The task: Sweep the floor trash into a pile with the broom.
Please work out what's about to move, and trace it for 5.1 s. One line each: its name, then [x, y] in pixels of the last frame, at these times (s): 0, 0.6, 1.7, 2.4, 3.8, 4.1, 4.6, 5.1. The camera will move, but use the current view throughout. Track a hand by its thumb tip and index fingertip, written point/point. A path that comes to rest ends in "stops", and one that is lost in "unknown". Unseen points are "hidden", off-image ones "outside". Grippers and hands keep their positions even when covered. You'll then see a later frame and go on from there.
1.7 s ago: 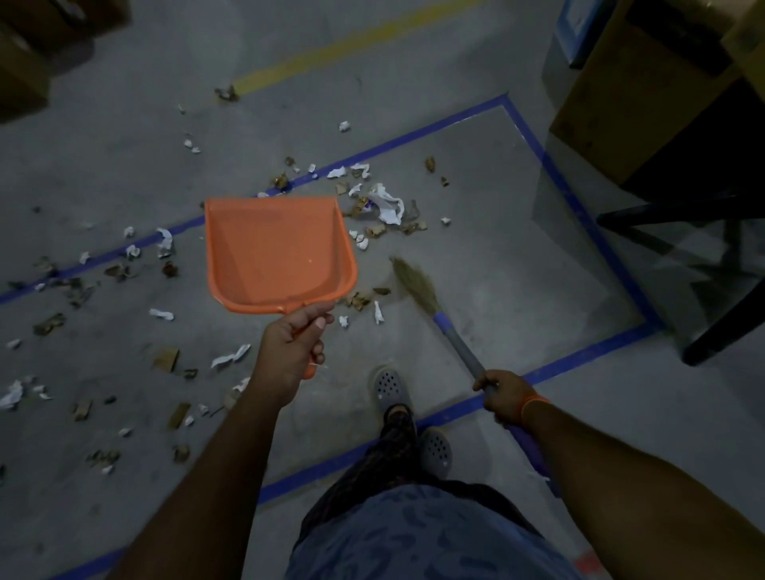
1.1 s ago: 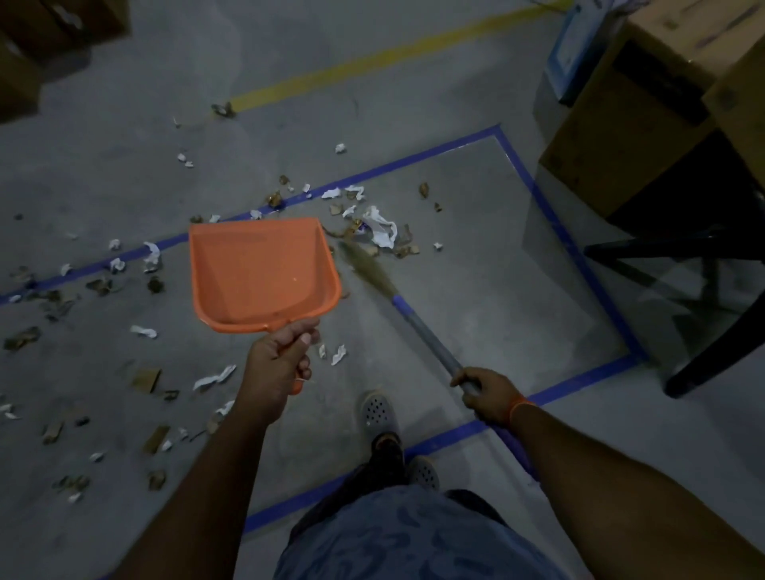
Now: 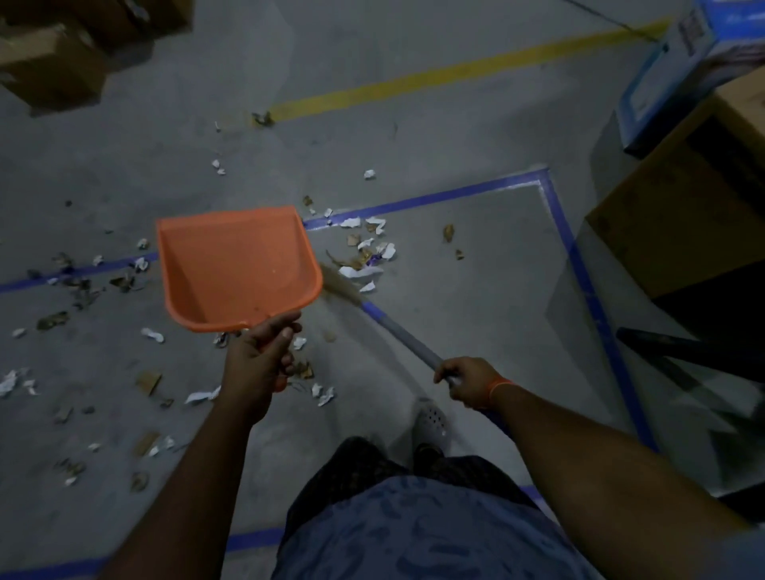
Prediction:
orange plastic dustpan: [239, 270] [233, 236] [185, 231] [123, 192] [87, 128] [44, 118] [21, 75] [26, 30]
grass broom with grey and purple handle: [406, 338] [473, 289] [414, 236] [335, 193] [300, 107] [247, 146] [211, 77] [252, 8]
paper and cardboard scraps: [191, 347] [204, 320] [180, 360] [180, 360] [180, 360] [73, 164] [62, 126] [75, 56]
left hand: [289, 331]/[296, 316] [279, 294]/[287, 280] [236, 280]/[243, 268] [187, 232]/[192, 220] [159, 152]/[159, 146] [118, 138]/[117, 130] [96, 96]/[94, 91] [102, 50]/[98, 48]
right hand: [457, 389]/[440, 385] [497, 332]/[482, 326] [425, 267]/[416, 264] [377, 221]/[365, 220] [321, 128]/[315, 128] [289, 147]/[281, 152] [257, 83]/[247, 86] [274, 20]/[268, 18]

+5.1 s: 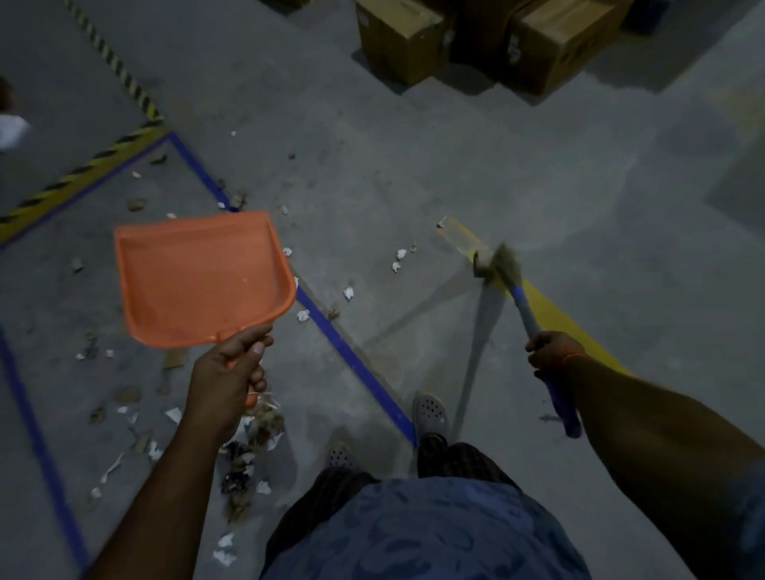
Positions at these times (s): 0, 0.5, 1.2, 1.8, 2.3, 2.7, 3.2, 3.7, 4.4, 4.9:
orange plastic dustpan: [204, 280] [205, 269] [182, 235] [166, 238] [141, 247] [141, 245] [91, 252] [66, 231] [57, 122] [53, 110]
grass broom with grey and purple handle: [531, 323] [427, 336] [470, 244] [354, 295] [357, 259] [393, 274] [301, 295] [339, 217] [262, 177] [298, 134]
paper and cardboard scraps: [185, 389] [193, 384] [169, 329] [158, 332] [137, 340] [131, 337] [171, 355] [150, 322] [155, 227] [143, 199]
left hand: [259, 345]/[265, 327] [265, 330]/[269, 313] [236, 293]/[242, 276] [221, 291]/[227, 274] [203, 292]/[206, 277] [201, 290]/[205, 276] [159, 291]/[163, 276] [140, 266]/[142, 255] [129, 161]/[128, 147] [119, 147]/[121, 136]
right hand: [535, 364]/[530, 355] [491, 371]/[476, 369] [483, 282]/[477, 275] [392, 322]/[381, 321] [401, 293]/[389, 292] [432, 305]/[424, 303] [355, 305]/[344, 308] [366, 247]/[360, 244] [318, 184]/[305, 188] [316, 152]/[310, 151]

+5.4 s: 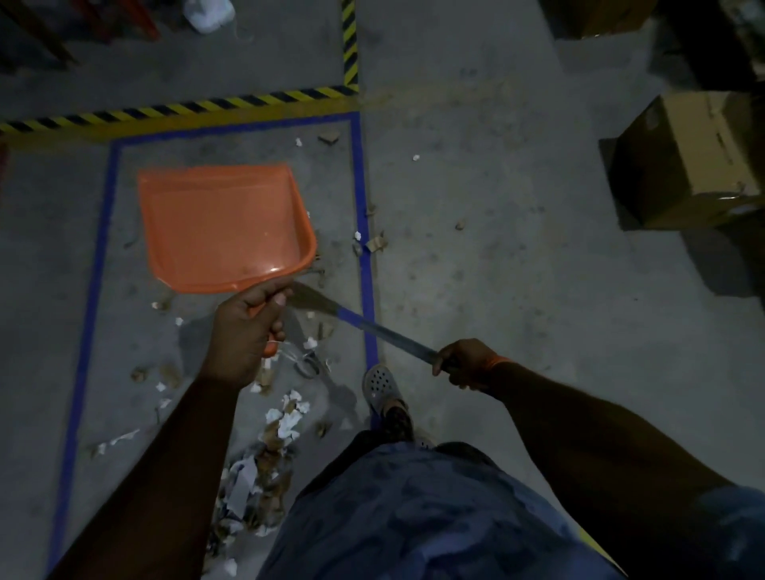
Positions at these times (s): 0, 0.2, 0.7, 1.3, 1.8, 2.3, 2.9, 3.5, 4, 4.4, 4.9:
orange plastic dustpan: [226, 230] [233, 195] [251, 169] [271, 103] [238, 84] [197, 64] [225, 1] outside outside outside outside
grass broom with grey and purple handle: [388, 335] [439, 287] [476, 263] [426, 214] [446, 174] [359, 176] [450, 109] [381, 87] [412, 33] [318, 98] [292, 38]
paper and cardboard scraps: [269, 437] [271, 420] [271, 420] [304, 355] [298, 255] [272, 210] [303, 154] [317, 108] [284, 84] [240, 51] outside
left hand: [280, 296]/[289, 279] [287, 265]/[295, 248] [299, 237]/[306, 223] [325, 174]/[331, 157] [293, 143]/[299, 129] [258, 117]/[262, 109] [284, 59]/[287, 45] [289, 7]/outside [263, 10]/outside [214, 18]/[212, 4] [174, 28]/[170, 16]
right hand: [459, 379]/[442, 376] [482, 345]/[470, 335] [502, 305]/[492, 300] [488, 247]/[472, 246] [473, 205]/[467, 203] [421, 191]/[407, 193] [469, 135]/[464, 136] [432, 99]/[424, 103] [422, 50]/[427, 53] [355, 94]/[353, 102] [338, 42]/[335, 45]

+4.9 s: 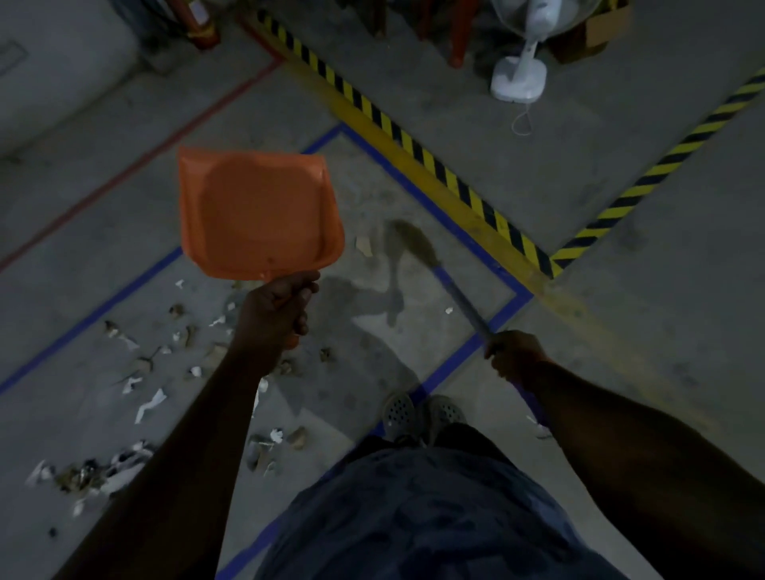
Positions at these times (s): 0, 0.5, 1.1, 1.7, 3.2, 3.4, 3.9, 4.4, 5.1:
orange plastic dustpan: [261, 215] [284, 238] [294, 275] [182, 383] [128, 204] [109, 195] [104, 189] [66, 221] [35, 198]
grass broom with grey and purple handle: [466, 307] [464, 349] [544, 367] [363, 457] [415, 234] [391, 251] [327, 257] [344, 237] [293, 225]
paper and cardboard scraps: [155, 419] [155, 419] [155, 419] outside [102, 387] [102, 387] [101, 392] [78, 403] [78, 403]
left hand: [307, 291]/[315, 277] [329, 306]/[338, 291] [345, 343]/[352, 326] [253, 437]/[261, 419] [203, 253]/[208, 243] [187, 242]/[191, 230] [180, 237]/[187, 225] [149, 260]/[157, 252] [118, 235]/[124, 225]
right hand: [502, 362]/[496, 362] [513, 401]/[505, 402] [571, 421]/[567, 422] [431, 495]/[428, 489] [426, 265]/[430, 266] [407, 272]/[418, 273] [378, 283]/[376, 283] [364, 261]/[369, 262] [338, 248]/[334, 250]

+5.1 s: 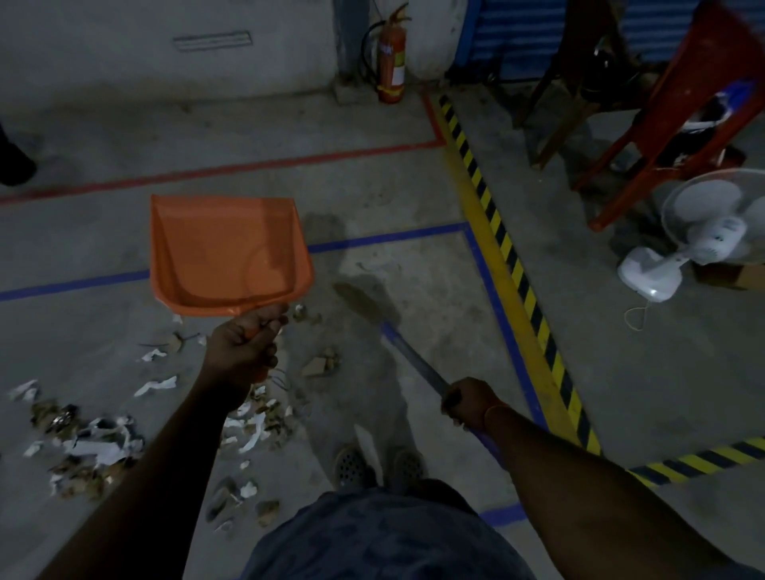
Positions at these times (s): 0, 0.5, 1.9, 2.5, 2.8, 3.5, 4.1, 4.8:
orange plastic dustpan: [231, 256] [188, 279] [100, 312] [6, 328] outside outside outside outside
grass broom with grey and purple handle: [417, 360] [400, 377] [327, 358] [294, 348] [264, 355] [216, 532] outside outside
paper and cardboard scraps: [126, 437] [126, 437] [98, 436] [163, 392] [110, 427] outside outside outside
left hand: [276, 321]/[285, 310] [248, 339]/[259, 330] [176, 359]/[186, 348] [107, 370]/[111, 356] [46, 404]/[53, 385] outside outside outside
right hand: [450, 411]/[448, 416] [419, 411]/[426, 413] [385, 397]/[378, 401] [326, 375]/[325, 378] [314, 394]/[306, 396] outside outside outside

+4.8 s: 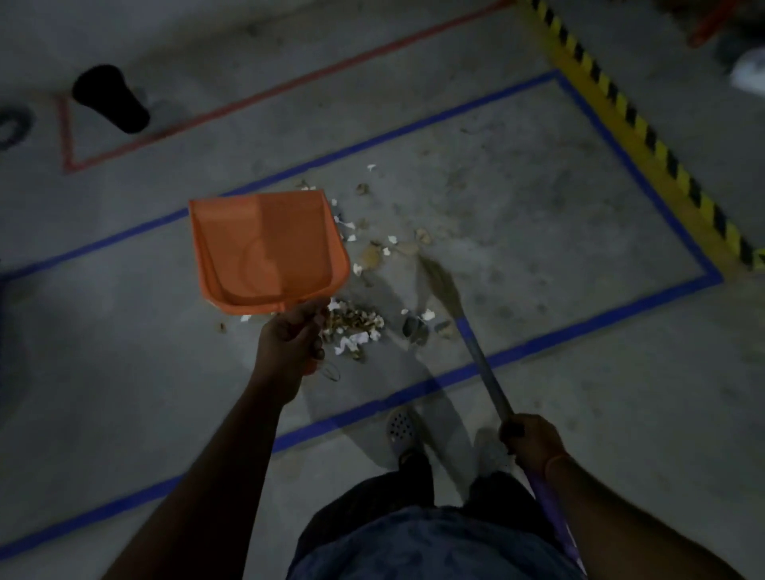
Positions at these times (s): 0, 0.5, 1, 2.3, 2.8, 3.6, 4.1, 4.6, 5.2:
orange plastic dustpan: [269, 252] [231, 298] [111, 388] [209, 212] [252, 128] [277, 58] [274, 51] [243, 3] outside
grass broom with grey and purple handle: [484, 368] [415, 425] [401, 517] [431, 334] [453, 267] [476, 178] [439, 168] [450, 89] [403, 90]
paper and cardboard scraps: [341, 311] [311, 358] [327, 300] [327, 300] [327, 300] [327, 300] [363, 140] [337, 93] [357, 57]
left hand: [317, 321]/[325, 304] [277, 369]/[289, 355] [162, 465]/[176, 449] [250, 279]/[261, 268] [292, 191]/[300, 181] [329, 114]/[334, 110] [329, 100]/[332, 95] [301, 44]/[304, 45] [306, 21]/[302, 14]
right hand: [505, 442]/[502, 443] [425, 491]/[427, 492] [384, 573]/outside [437, 393]/[428, 370] [460, 301]/[462, 274] [505, 211]/[496, 183] [484, 178]/[462, 171] [474, 105]/[463, 98] [451, 78]/[425, 85]

